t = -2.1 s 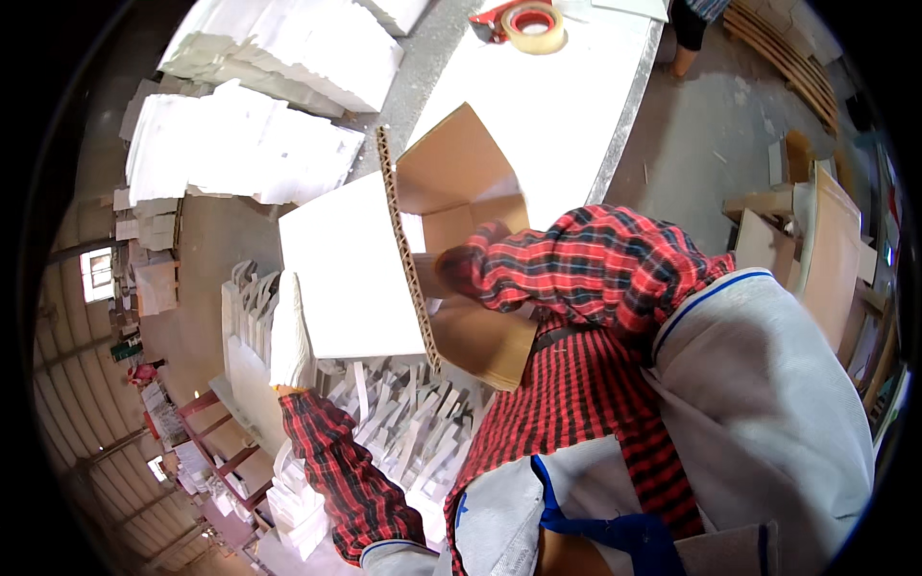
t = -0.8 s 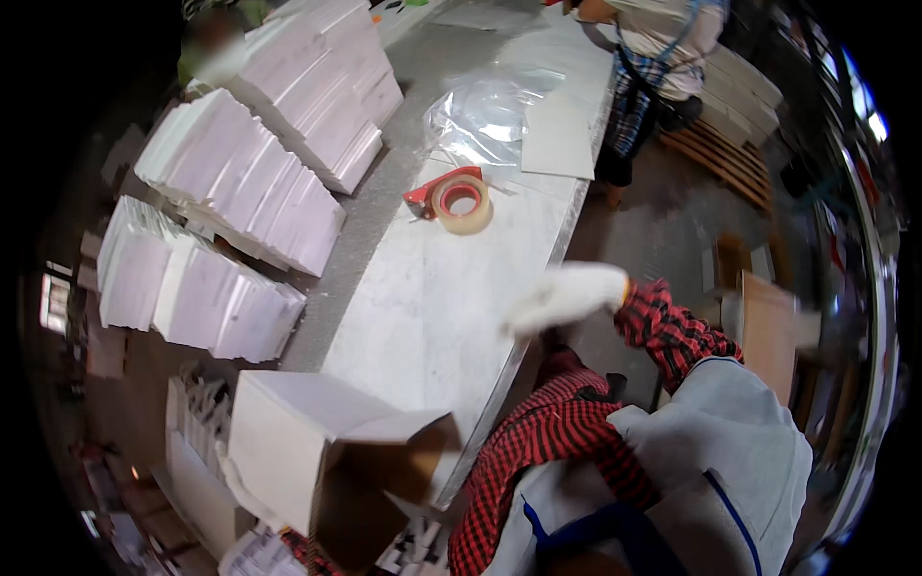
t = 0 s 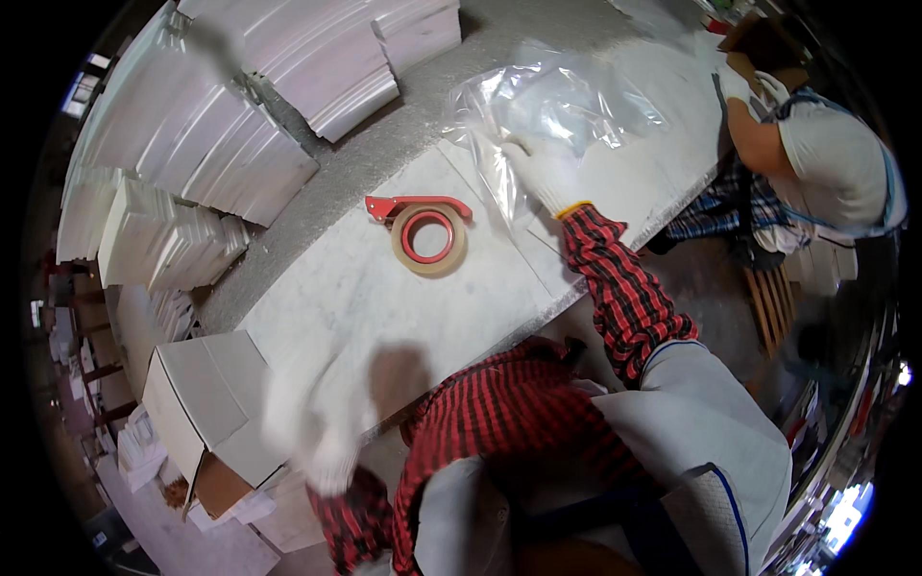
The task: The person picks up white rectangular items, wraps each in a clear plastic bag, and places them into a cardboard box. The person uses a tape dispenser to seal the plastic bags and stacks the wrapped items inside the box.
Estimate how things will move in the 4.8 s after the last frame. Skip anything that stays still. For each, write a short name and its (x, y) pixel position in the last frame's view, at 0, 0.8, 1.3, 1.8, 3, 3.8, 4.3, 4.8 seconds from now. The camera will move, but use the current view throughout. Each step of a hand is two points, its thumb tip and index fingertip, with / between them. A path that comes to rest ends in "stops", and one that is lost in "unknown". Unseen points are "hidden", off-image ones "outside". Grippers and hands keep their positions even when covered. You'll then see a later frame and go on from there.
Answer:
pile of clear plastic bags: (547, 118) (541, 99) (549, 115) (559, 112) (556, 107) (554, 101) (541, 126) (532, 108)
long clear plastic sheet: hidden hidden hidden hidden hidden hidden (565, 337) (568, 361)
left hand: (334, 383)/(312, 340) (491, 144)/(479, 145) (511, 131)/(502, 126) (517, 107)/(511, 113) (513, 117)/(488, 106) (545, 157)/(565, 130) (530, 111)/(510, 87) (508, 94)/(505, 89)
right hand: (506, 147)/(510, 142) (480, 181)/(470, 159) (498, 154)/(509, 149) (555, 123)/(549, 123) (541, 129)/(544, 128) (609, 117)/(602, 105) (582, 426)/(576, 428) (595, 393)/(587, 389)

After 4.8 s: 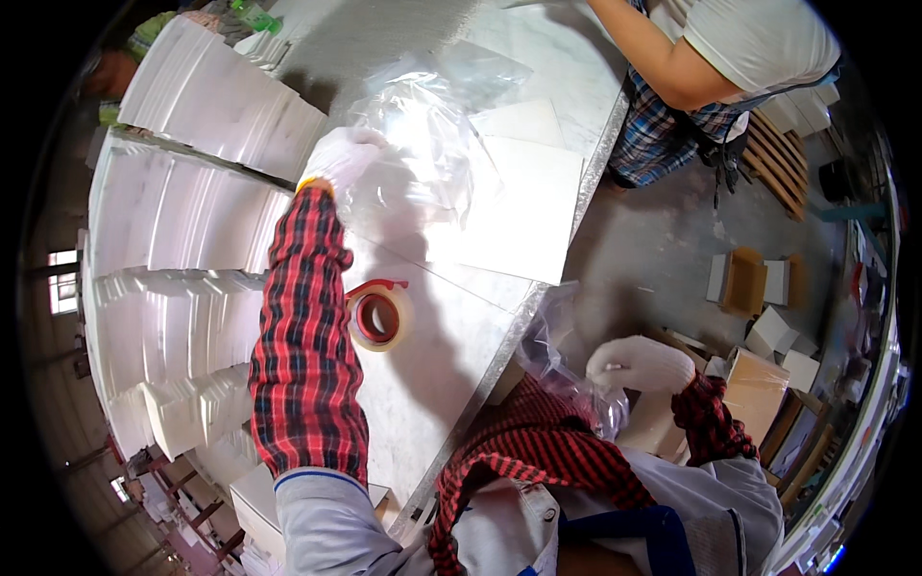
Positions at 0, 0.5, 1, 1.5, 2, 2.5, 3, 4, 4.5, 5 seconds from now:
pile of clear plastic bags: (411, 144) (402, 132) (397, 189) stops
long clear plastic sheet: (565, 360) (542, 346) (468, 474) (462, 472) (457, 426) (412, 433) (414, 424) (442, 416) (409, 435) (404, 405)
left hand: (380, 149)/(380, 142) (439, 154)/(425, 129) (350, 469)/(414, 395) (434, 472)/(428, 455) (485, 433)/(475, 420) (440, 476)/(428, 478) (508, 424)/(514, 406) (508, 415)/(513, 390) (424, 437)/(424, 420) (391, 426)/(406, 425)
right hand: (602, 381)/(596, 378) (516, 416)/(510, 414) (416, 482)/(409, 470) (424, 430)/(401, 407) (408, 405)/(401, 390) (388, 405)/(386, 401) (371, 404)/(376, 402) (415, 411)/(411, 402) (400, 422)/(376, 427) (352, 407)/(332, 379)

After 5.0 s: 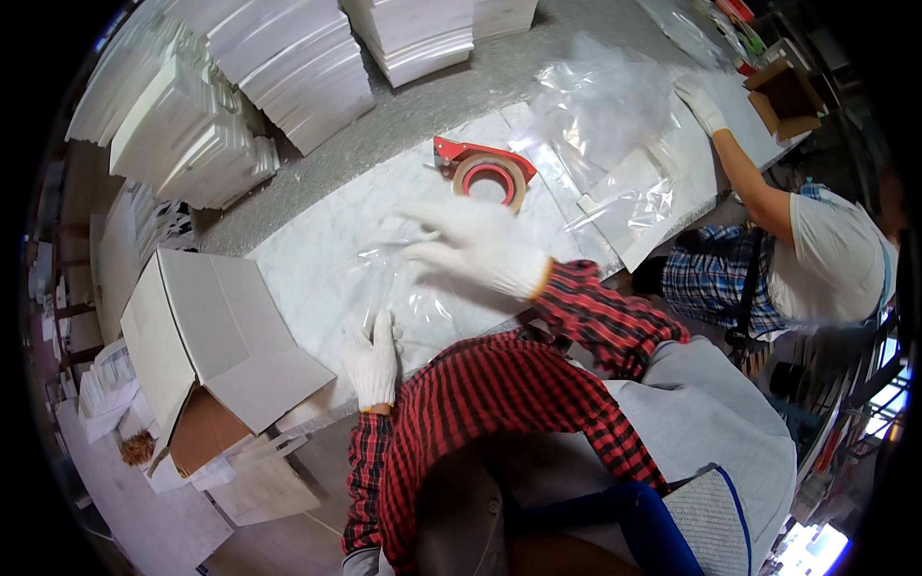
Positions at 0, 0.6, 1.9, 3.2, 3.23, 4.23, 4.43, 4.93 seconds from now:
pile of clear plastic bags: (605, 130) (599, 118) (555, 91) (546, 88) stops
long clear plastic sheet: (411, 300) (404, 300) (392, 312) (407, 304) (408, 304) (393, 283) (410, 293) (361, 283)
left hand: (384, 312)/(394, 322) (384, 317)/(391, 326) (382, 334)/(394, 346) (360, 293)/(364, 291) (363, 293)/(363, 292) (404, 275)/(398, 247) stops
right hand: (411, 252)/(403, 211) (603, 155)/(638, 104) (470, 62)/(466, 59) (435, 370)/(407, 330) (435, 369)/(408, 328) (425, 324)/(414, 301) (317, 134)/(280, 80) (162, 128)/(152, 93)

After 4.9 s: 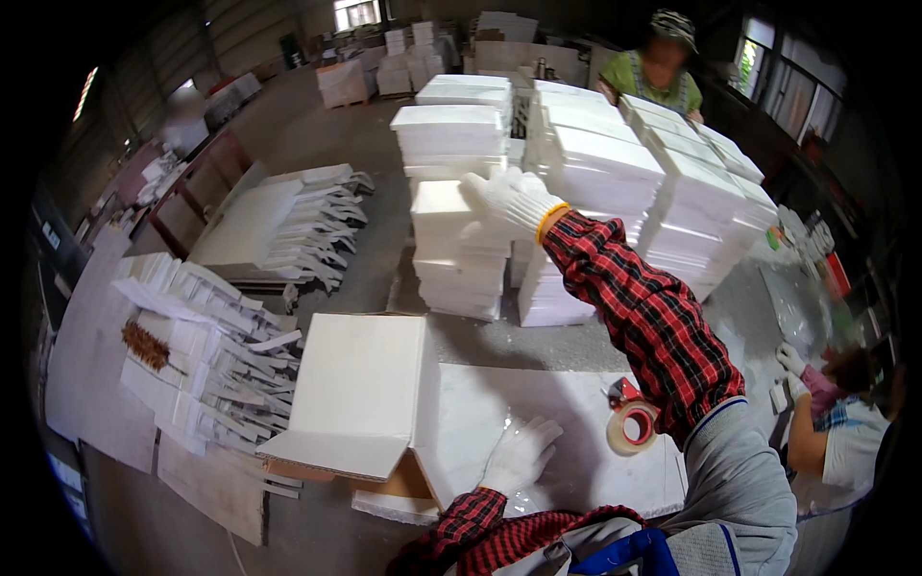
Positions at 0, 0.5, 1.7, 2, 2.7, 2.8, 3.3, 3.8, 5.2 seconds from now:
long clear plastic sheet: (516, 439) (518, 443) (549, 435) (542, 434) (539, 430) (540, 430) (529, 491) (533, 500) (544, 479)
white rectangular tile: (454, 197) (453, 197) (543, 476) (538, 471) (531, 472) (532, 473) (541, 472) (541, 472) hidden
left hand: (553, 446)/(557, 429) (553, 445)/(559, 428) (530, 395)/(526, 381) (525, 397)/(516, 379) (517, 419)/(501, 398) (519, 419)/(504, 403) (515, 445)/(510, 440) (506, 502)/(518, 498) (552, 496)/(562, 460)
right hand: (468, 222)/(474, 184) (452, 208)/(439, 183) (536, 496)/(530, 457) (532, 493)/(529, 452) (543, 489)/(533, 461) (543, 490)/(533, 460) (559, 451)/(552, 404) (560, 501)/(557, 494) (459, 239)/(464, 195)

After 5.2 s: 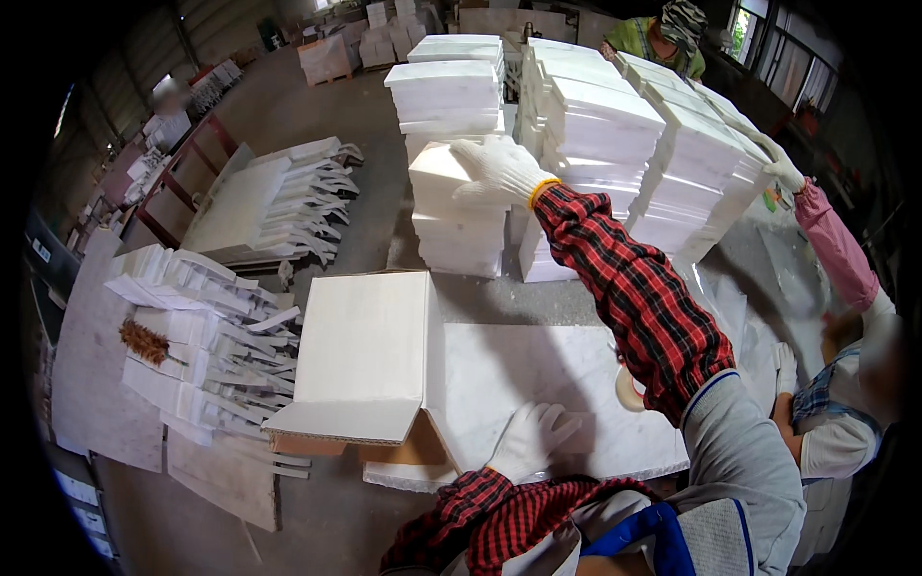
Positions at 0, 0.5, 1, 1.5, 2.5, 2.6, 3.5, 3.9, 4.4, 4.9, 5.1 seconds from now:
long clear plastic sheet: (555, 439) (555, 438) (562, 465) (550, 466) (545, 493) (545, 483) (551, 500) (565, 357) (550, 364) (548, 372) (555, 366)
white rectangular tile: (454, 163) (467, 207) (548, 421) (554, 433) (565, 430) (567, 424) (571, 425) (561, 423) (536, 438) (551, 437) (554, 434)
left hand: (564, 456)/(572, 418) (567, 442)/(567, 428) (554, 486)/(559, 472) (520, 434)/(543, 394) (557, 449)/(570, 395) (559, 444)/(581, 394) (541, 449)/(574, 425) (546, 416)/(533, 396) (526, 394)/(520, 394) (537, 418)/(541, 395) (540, 421)/(546, 408)
right hand: (457, 195)/(459, 152) (490, 243)/(472, 184) (558, 449)/(549, 407) (571, 444)/(553, 404) (580, 491)/(578, 488) (558, 493)/(564, 484) (589, 523)/(566, 515) (604, 310)/(585, 316) (549, 452)/(548, 427) (573, 421)/(574, 411) (584, 418)/(588, 414)

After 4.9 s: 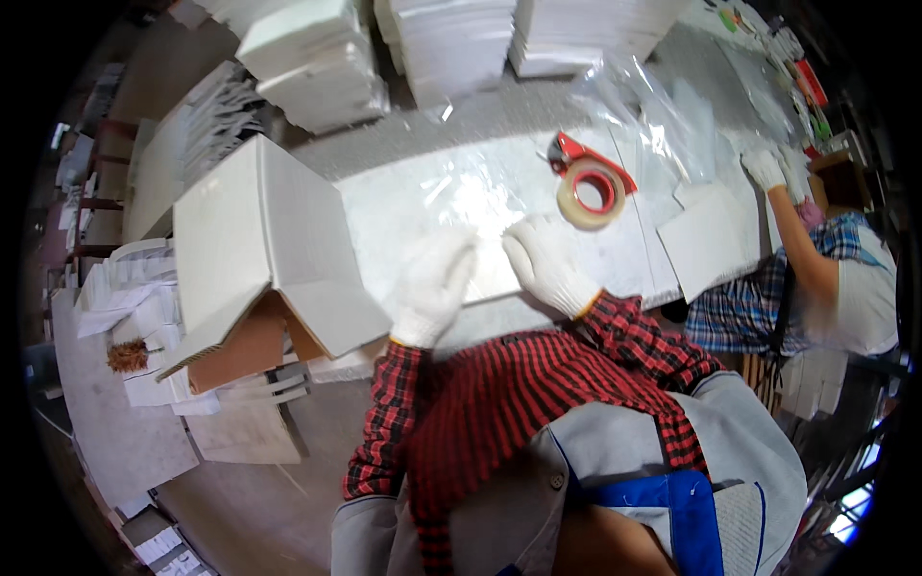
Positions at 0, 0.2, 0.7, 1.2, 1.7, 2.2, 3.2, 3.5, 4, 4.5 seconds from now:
long clear plastic sheet: (468, 194) (480, 188) (477, 186) (477, 186) (477, 186) (477, 186) (477, 186) (477, 186) (462, 193) (480, 159)
white rectangular tile: hidden hidden (304, 18) (294, 25) (278, 31) (509, 268) (492, 262) stops
left hand: (463, 250)/(462, 222) (475, 255)/(481, 239) (476, 247)/(482, 237) (478, 247)/(484, 235) (477, 244)/(481, 233) (441, 223)/(464, 206) (464, 276)/(428, 222) (436, 255)/(417, 242) (418, 244)/(391, 235) (461, 209)/(415, 168)
right hand: (514, 247)/(514, 236) (528, 242)/(534, 237) (324, 48)/outside (320, 51)/outside (303, 58)/(292, 15) (530, 301)/(498, 248) (528, 271)/(523, 202) (530, 229)/(542, 202) (466, 147)/(491, 138) (511, 124)/(506, 111)

